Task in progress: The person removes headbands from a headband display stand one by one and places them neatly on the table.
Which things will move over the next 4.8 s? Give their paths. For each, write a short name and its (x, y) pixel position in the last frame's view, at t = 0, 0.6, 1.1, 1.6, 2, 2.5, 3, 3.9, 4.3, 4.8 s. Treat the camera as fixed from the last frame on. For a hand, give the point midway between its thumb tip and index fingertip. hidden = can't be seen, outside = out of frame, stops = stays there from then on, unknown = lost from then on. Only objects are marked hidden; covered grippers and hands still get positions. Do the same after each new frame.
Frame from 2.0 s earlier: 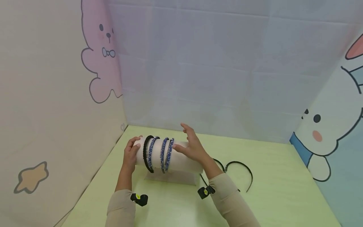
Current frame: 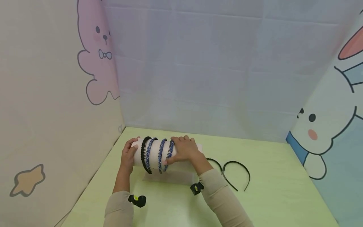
blue beaded toothed headband: (170, 153) (178, 153) (185, 154) (192, 154) (197, 155) (199, 155) (202, 157) (207, 159) (210, 163) (213, 166)
right hand: (167, 150) (176, 151) (182, 150) (190, 148) (195, 148) (198, 147) (202, 149) (207, 151) (212, 154) (218, 158)

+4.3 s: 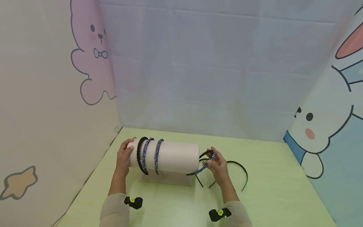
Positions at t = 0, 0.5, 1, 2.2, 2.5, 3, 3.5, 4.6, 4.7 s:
blue beaded toothed headband: (206, 163) (210, 166) (214, 168) (238, 172) (242, 173) (253, 179) (259, 182) (259, 175) (259, 175)
right hand: (209, 154) (215, 158) (219, 161) (245, 163) (250, 164) (261, 169) (266, 173) (262, 167) (262, 167)

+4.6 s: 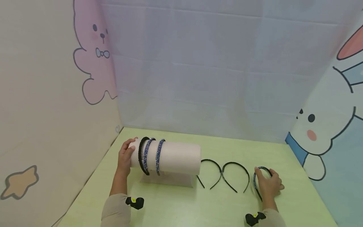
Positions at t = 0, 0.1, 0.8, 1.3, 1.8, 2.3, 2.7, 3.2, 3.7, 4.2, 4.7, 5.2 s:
right hand: (264, 168) (264, 168) (262, 167) (261, 169) (260, 168) (261, 167) (263, 165) (256, 158) (243, 148) (229, 142) (209, 138) (191, 132)

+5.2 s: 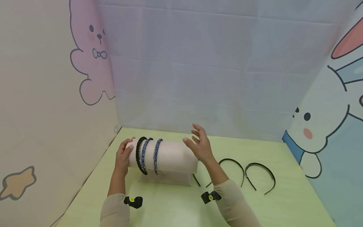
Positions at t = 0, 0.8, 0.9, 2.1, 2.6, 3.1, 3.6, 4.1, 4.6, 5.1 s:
blue beaded toothed headband: (155, 155) (155, 155) (155, 155) (155, 154) (156, 155) (156, 155) (157, 155) (164, 155) (169, 155) (170, 156)
right hand: (188, 131) (164, 133) (163, 133) (153, 145) (154, 148) (156, 150) (157, 150) (162, 151) (167, 151) (168, 150)

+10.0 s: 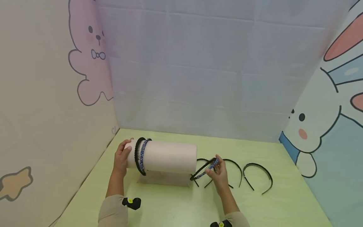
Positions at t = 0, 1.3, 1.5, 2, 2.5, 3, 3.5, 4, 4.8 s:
blue beaded toothed headband: (207, 168) (208, 192) (206, 194) (202, 196) stops
right hand: (211, 162) (209, 187) (205, 190) (202, 191) (200, 192) (200, 190) (204, 187) (198, 177) (191, 157)

